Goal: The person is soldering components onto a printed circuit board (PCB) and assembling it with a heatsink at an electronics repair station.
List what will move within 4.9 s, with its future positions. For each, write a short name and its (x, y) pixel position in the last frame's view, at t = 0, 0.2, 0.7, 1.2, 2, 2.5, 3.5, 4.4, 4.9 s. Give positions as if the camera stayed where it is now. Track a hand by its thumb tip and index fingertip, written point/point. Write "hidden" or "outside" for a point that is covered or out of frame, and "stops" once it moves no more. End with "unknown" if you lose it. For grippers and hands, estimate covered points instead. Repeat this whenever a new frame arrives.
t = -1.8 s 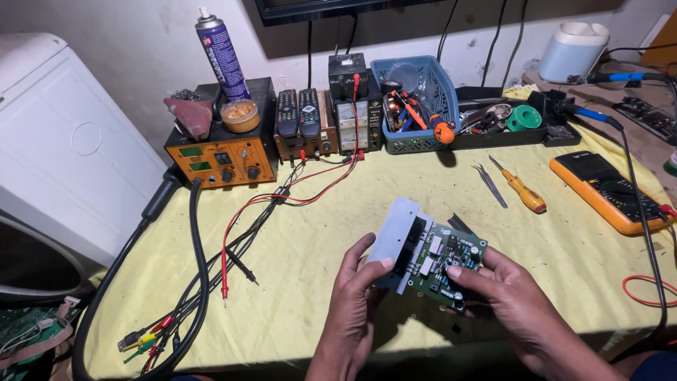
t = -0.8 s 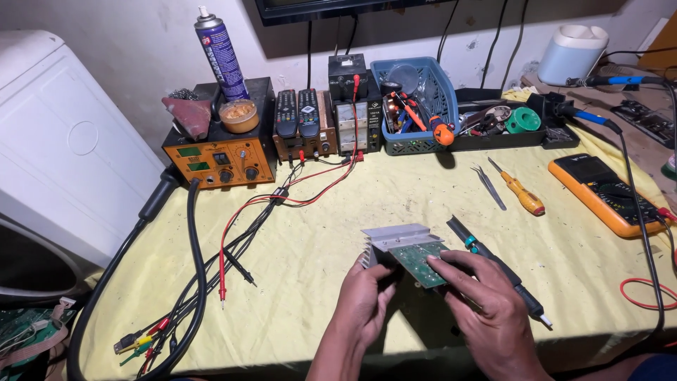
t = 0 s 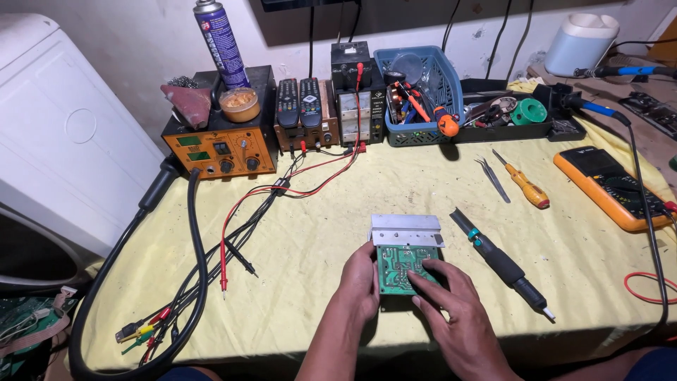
blue-handled soldering iron: (591, 106) (591, 106) (591, 106) (591, 106) (613, 102) (622, 100) (459, 296) (456, 298) (448, 305)
left hand: (381, 245)/(397, 241) (369, 247)/(390, 249) (382, 267)/(383, 266) (379, 276)/(379, 270) (379, 280)/(379, 272) (382, 278)/(377, 270) (382, 275)/(384, 274) stops
right hand: (417, 300)/(410, 271) (415, 304)/(407, 276) (420, 306)/(410, 287) (512, 215)/(502, 204) unknown

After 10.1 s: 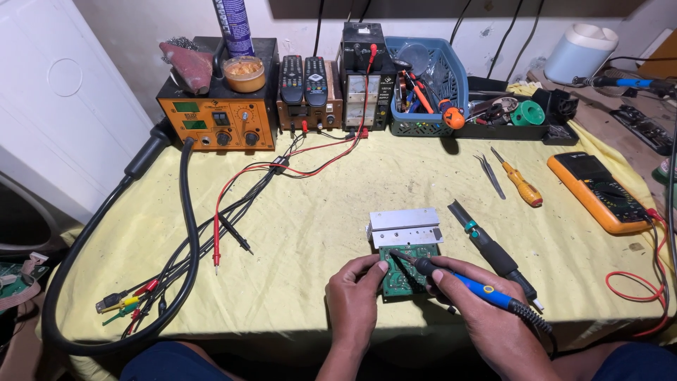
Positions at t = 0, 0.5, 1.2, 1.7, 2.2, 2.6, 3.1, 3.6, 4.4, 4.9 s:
blue-handled soldering iron: (463, 282) (466, 266) (447, 217) (428, 206) (428, 208) (465, 221) (469, 281) (460, 280) (459, 278) (443, 272)
right hand: (437, 273)/(430, 262) (436, 254)/(426, 253) (417, 221)/(417, 200) (398, 222)/(401, 202) (398, 222)/(401, 202) (437, 215)/(429, 199) (440, 270)/(428, 262) (431, 269)/(419, 261) (431, 269)/(420, 261) (419, 266)/(407, 259)

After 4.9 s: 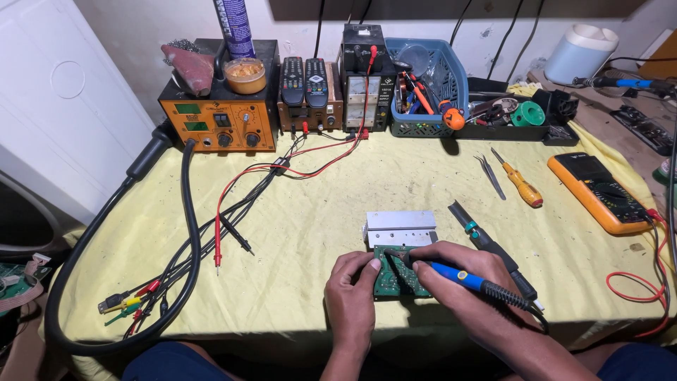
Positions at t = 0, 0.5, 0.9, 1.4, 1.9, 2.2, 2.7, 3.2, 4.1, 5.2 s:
blue-handled soldering iron: (443, 271) (451, 261) (421, 203) (420, 205) (464, 210) (477, 275) (465, 277) stops
right hand: (420, 265)/(407, 259) (423, 253)/(413, 257) (396, 225)/(392, 200) (393, 223)/(393, 204) (439, 205)/(432, 186) (446, 261)/(426, 256) (435, 264)/(418, 259) stops

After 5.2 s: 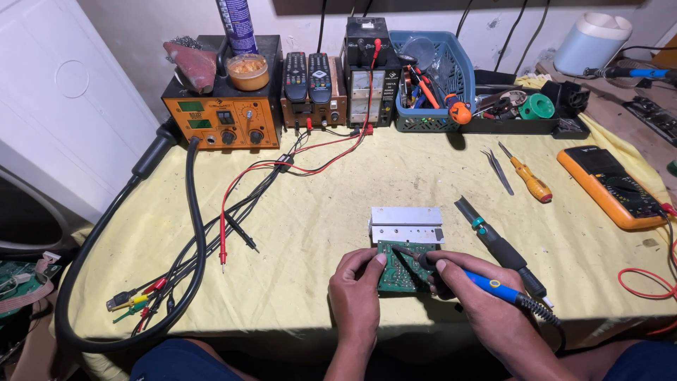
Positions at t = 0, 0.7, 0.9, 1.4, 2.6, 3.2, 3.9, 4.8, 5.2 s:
blue-handled soldering iron: (472, 276) (495, 244) (497, 249) (502, 276) (507, 287) (500, 286) (497, 284) (496, 286) (491, 270)
left hand: (382, 258)/(384, 251) (380, 254)/(381, 249) (381, 255)/(380, 249) (381, 252)/(381, 250) (403, 266)/(394, 267) (402, 267)/(398, 264) (403, 267)/(398, 263) (404, 267)/(399, 262) (402, 263)/(399, 257)
right hand: (442, 262)/(425, 256) (462, 224)/(439, 230) (463, 234)/(446, 233) (469, 257)/(451, 254) (478, 270)/(464, 265) (470, 269)/(457, 264) (469, 267)/(455, 262) (466, 268)/(455, 266) (460, 262)/(448, 258)

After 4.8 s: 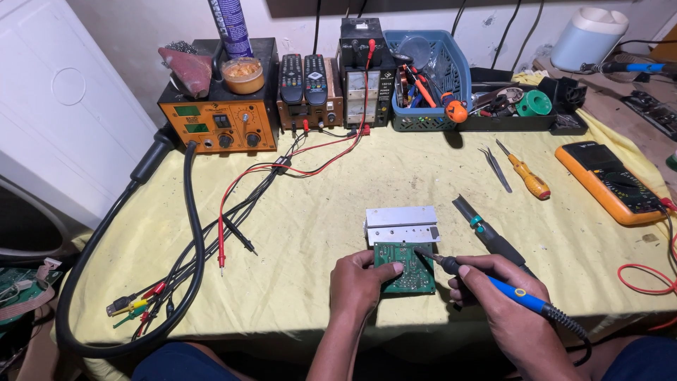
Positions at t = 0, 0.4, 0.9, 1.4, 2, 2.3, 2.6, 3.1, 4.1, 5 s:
blue-handled soldering iron: (493, 284) (488, 268) (506, 261) (507, 266) (511, 267) (510, 268) (503, 272) (509, 269) (501, 280) (497, 285)
left hand: (401, 267)/(397, 261) (399, 263)/(396, 256) (393, 253)/(397, 255) (394, 253)/(396, 253) (392, 254)/(397, 254) (392, 254)/(397, 254) (391, 255)/(396, 252) (390, 255)/(395, 250) (388, 254)/(395, 252) (387, 255)/(393, 246)
right hand: (463, 266)/(452, 264) (456, 261)/(445, 256) (474, 248)/(461, 246) (476, 251)/(463, 250) (483, 251)/(473, 251) (477, 254)/(467, 252) (471, 258)/(457, 256) (475, 252)/(465, 255) (470, 265)/(456, 257) (464, 277)/(449, 264)

